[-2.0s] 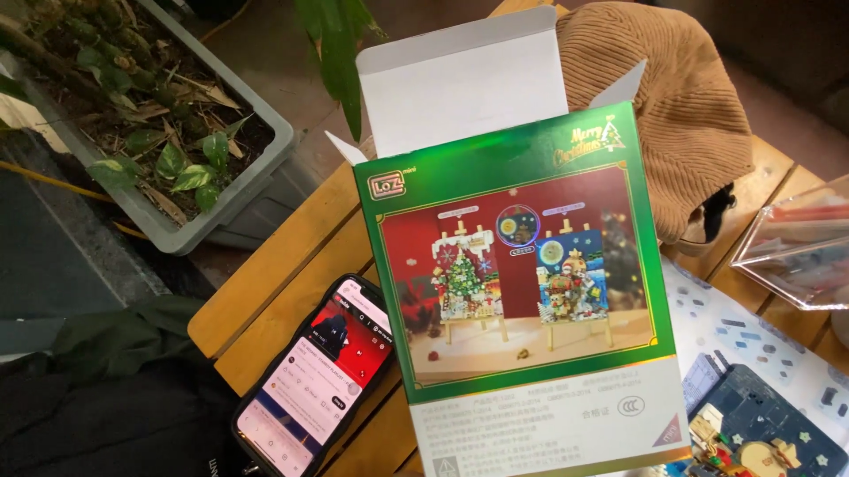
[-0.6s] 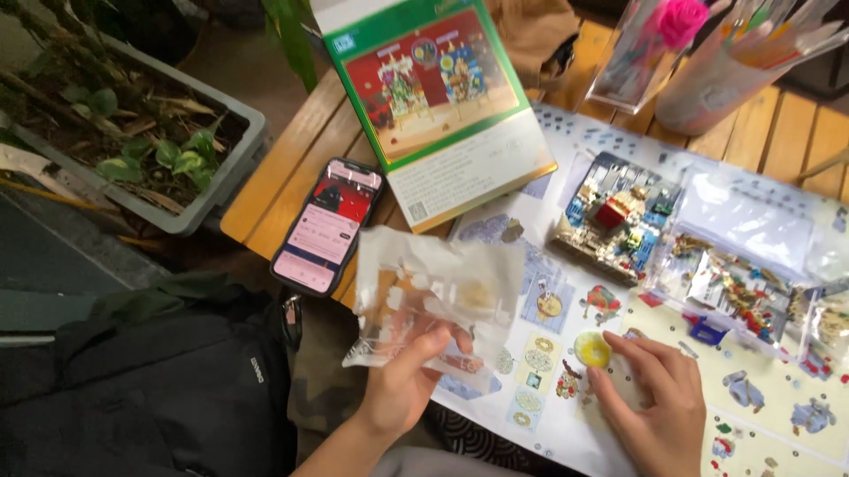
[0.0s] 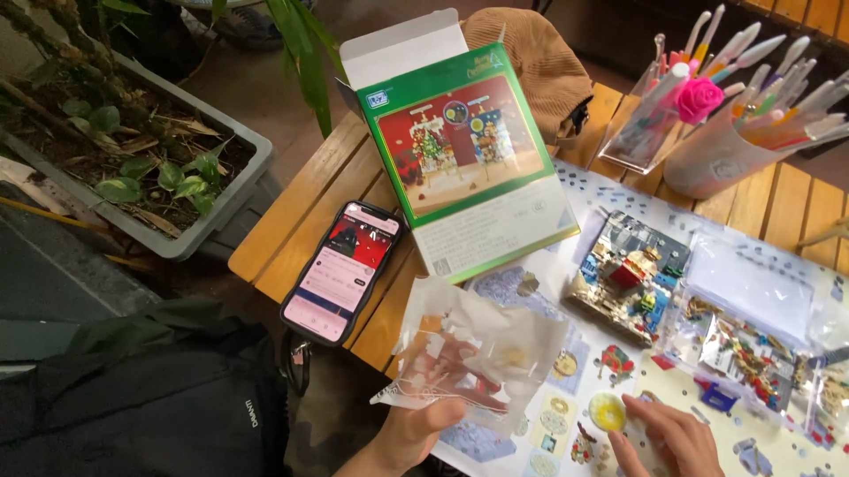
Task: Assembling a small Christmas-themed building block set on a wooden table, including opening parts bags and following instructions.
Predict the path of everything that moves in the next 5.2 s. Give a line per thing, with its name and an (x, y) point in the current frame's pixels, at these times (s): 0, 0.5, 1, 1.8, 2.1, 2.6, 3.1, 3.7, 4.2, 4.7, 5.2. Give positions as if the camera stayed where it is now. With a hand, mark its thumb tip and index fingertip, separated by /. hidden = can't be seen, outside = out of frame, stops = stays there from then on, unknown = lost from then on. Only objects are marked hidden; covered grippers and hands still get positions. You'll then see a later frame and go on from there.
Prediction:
translucent bag of white bricks: (475, 355) (490, 342) (493, 345) (489, 343) (492, 350) (482, 366) (481, 360) (495, 328) (516, 291) (534, 254) (534, 254)
left hand: (459, 402)/(457, 340) (408, 380)/(461, 332) (402, 368)/(472, 330) (402, 363)/(473, 335) (423, 404)/(473, 337) (421, 419)/(468, 348) (412, 403)/(467, 340) (470, 385)/(491, 313) (502, 338)/(503, 282) (498, 306)/(496, 269) (479, 332)/(480, 303)
right hand: (607, 433)/(622, 401) (617, 441)/(627, 407) (606, 440)/(622, 403) (603, 448)/(618, 410) (601, 449)/(615, 409) (601, 449)/(614, 411) (599, 449)/(613, 412) (595, 450)/(609, 413) (590, 440)/(609, 403) (592, 426)/(608, 391) (593, 424)/(612, 393)

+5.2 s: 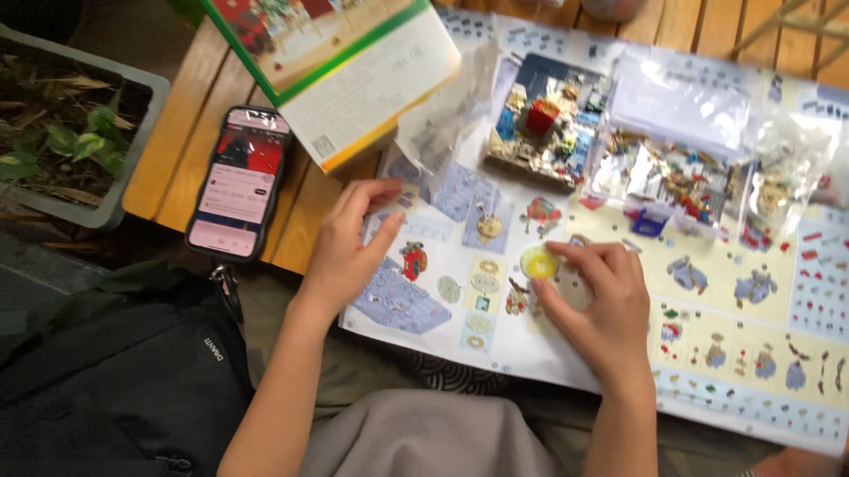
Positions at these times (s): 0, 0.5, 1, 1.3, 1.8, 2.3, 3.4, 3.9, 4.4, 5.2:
small translucent yellow round piece: (541, 266) (541, 272) (553, 263) (557, 258) (549, 266) (559, 262) (519, 254) stops
pale round studded plate: (537, 262) (537, 262) (537, 262) (537, 262) (537, 262) (537, 262) (537, 262) (520, 251) stops
left hand: (401, 214)/(397, 185) (411, 224)/(414, 199) (376, 201)/(383, 189) (339, 195)/(357, 185) (327, 209)/(353, 190) (340, 220)/(356, 194) (460, 267)/(464, 234) (509, 260)/(515, 235) (502, 263)/(517, 237) (362, 208)/(374, 189)
right hand: (537, 281)/(551, 246) (532, 286)/(560, 258) (539, 276)/(568, 258) (550, 266)/(569, 251) (541, 279)/(559, 253) (544, 271)/(565, 245) (542, 287)/(551, 241) (516, 271)/(531, 238) stops

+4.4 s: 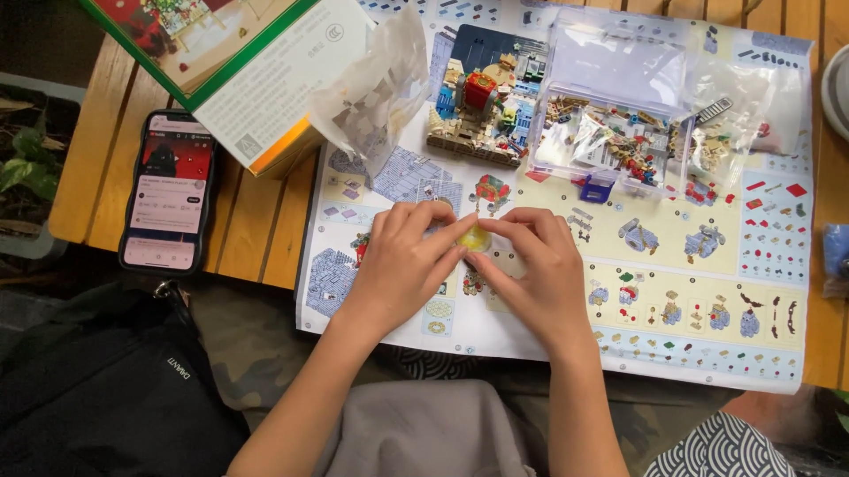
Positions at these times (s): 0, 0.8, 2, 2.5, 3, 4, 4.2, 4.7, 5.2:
left hand: (459, 247)/(471, 219) (308, 207)/(317, 186) (265, 219)/(280, 218) (151, 237)/(128, 182) (144, 203)/(124, 169) (133, 213)/(138, 167) (140, 198)/(138, 168) (140, 191)/(143, 169) (137, 198)/(141, 174)
right hand: (472, 253)/(481, 223) (472, 251)/(483, 225) (484, 243)/(482, 225) stops

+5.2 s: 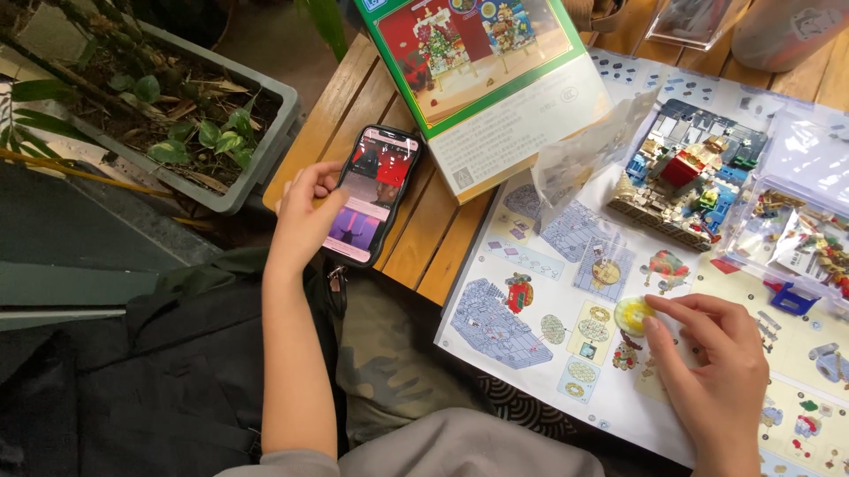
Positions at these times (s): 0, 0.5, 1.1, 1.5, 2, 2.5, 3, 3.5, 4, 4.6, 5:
smartphone in black case with ring strap: (371, 196) (372, 193) (370, 192) (369, 190) (372, 191) (379, 184) (372, 110) (372, 125) (367, 131) (376, 136) (376, 136)
small translucent yellow round piece: (637, 315) (637, 313) (638, 314) (647, 318) (644, 315) (638, 322) (638, 326) (642, 327) (641, 327) (646, 326) (654, 334)
pale round studded plate: (633, 314) (634, 313) (634, 313) (645, 316) (641, 314) (635, 321) (635, 324) (639, 325) (638, 325) (643, 324) (650, 329)
left hand: (341, 193)/(345, 173) (338, 211)/(344, 165) (341, 219)/(341, 168) (344, 215)/(340, 168) (345, 206)/(343, 170) (408, 228)/(329, 158) (399, 154)/(332, 91) (409, 140)/(373, 48) (408, 129)/(353, 76) (493, 239)/(495, 205) (651, 334)/(661, 292)
right hand: (651, 321)/(653, 301) (651, 318)/(653, 298) (652, 317)/(657, 295) (657, 318)/(662, 297) (657, 315)/(663, 295) (660, 327)/(660, 307) (658, 329)/(652, 310) (659, 330)/(654, 311) (653, 333)/(654, 310) (640, 345)/(661, 312) (646, 347)/(670, 311)

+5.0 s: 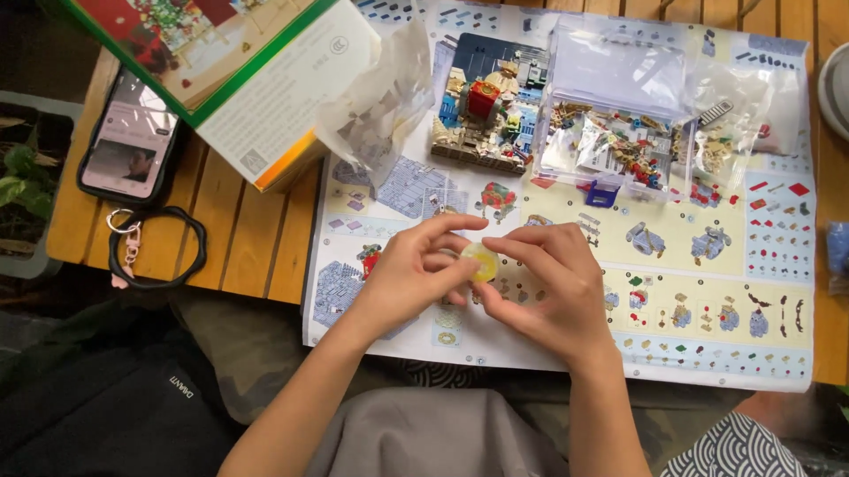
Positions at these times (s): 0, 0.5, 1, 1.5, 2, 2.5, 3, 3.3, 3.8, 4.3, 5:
small translucent yellow round piece: (482, 265) (489, 245) (490, 245) (489, 247) (488, 248) (488, 243) (489, 244) (491, 244) (492, 242) (500, 236) (491, 245)
pale round studded plate: (478, 261) (488, 240) (489, 242) (488, 244) (487, 246) (487, 239) (488, 240) (489, 242) (491, 238) (499, 228) (491, 241)
left hand: (477, 266)/(482, 223) (485, 248)/(494, 217) (484, 250)/(493, 216) (483, 245)/(491, 214) (482, 245)/(489, 220) (479, 253)/(486, 218) (480, 254)/(487, 218) (480, 254)/(487, 219) (480, 254)/(484, 217) (463, 232)/(471, 206) (482, 249)/(488, 219)
right hand: (480, 278)/(486, 240) (497, 254)/(499, 220) (497, 251)/(497, 224) (498, 255)/(502, 227) (496, 258)/(499, 237) (498, 254)/(503, 235) (498, 255)/(506, 235) (498, 254)/(507, 233) (496, 249)/(500, 231) (504, 241)/(507, 222) (495, 251)/(497, 222)

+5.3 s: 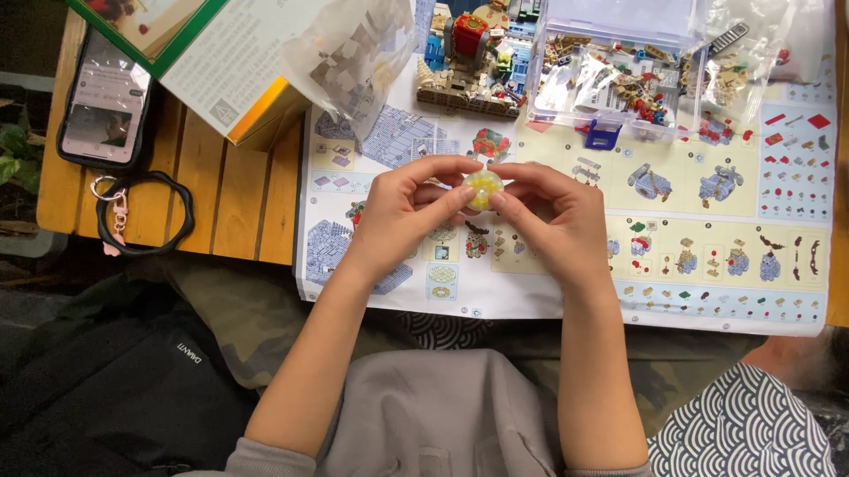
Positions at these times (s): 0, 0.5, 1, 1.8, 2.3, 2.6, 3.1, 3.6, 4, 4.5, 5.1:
small translucent yellow round piece: (483, 191) (483, 190) (482, 196) (483, 195) (481, 192) (485, 193) (483, 193) (483, 190) (503, 174) outside (530, 19)
pale round studded plate: (483, 187) (483, 186) (482, 193) (481, 191) (480, 188) (484, 189) (482, 189) (483, 186) (503, 171) outside (530, 12)
left hand: (473, 193)/(478, 165) (471, 191)/(479, 164) (468, 200)/(473, 160) (475, 203)/(484, 176) (476, 203)/(476, 180) (480, 201)/(481, 187) (478, 200)/(480, 192) (479, 205)/(480, 189) (501, 188)/(501, 173) (561, 18)/(565, 30) (518, 27)/(524, 35)
right hand: (487, 197)/(489, 168) (491, 192)/(491, 164) (491, 200)/(490, 174) (484, 206)/(487, 203) (489, 195)/(492, 190) (490, 196)/(490, 189) (486, 202)/(486, 198) (491, 194)/(489, 190) (501, 181)/(505, 172) outside/(560, 6) (550, 29)/(542, 30)

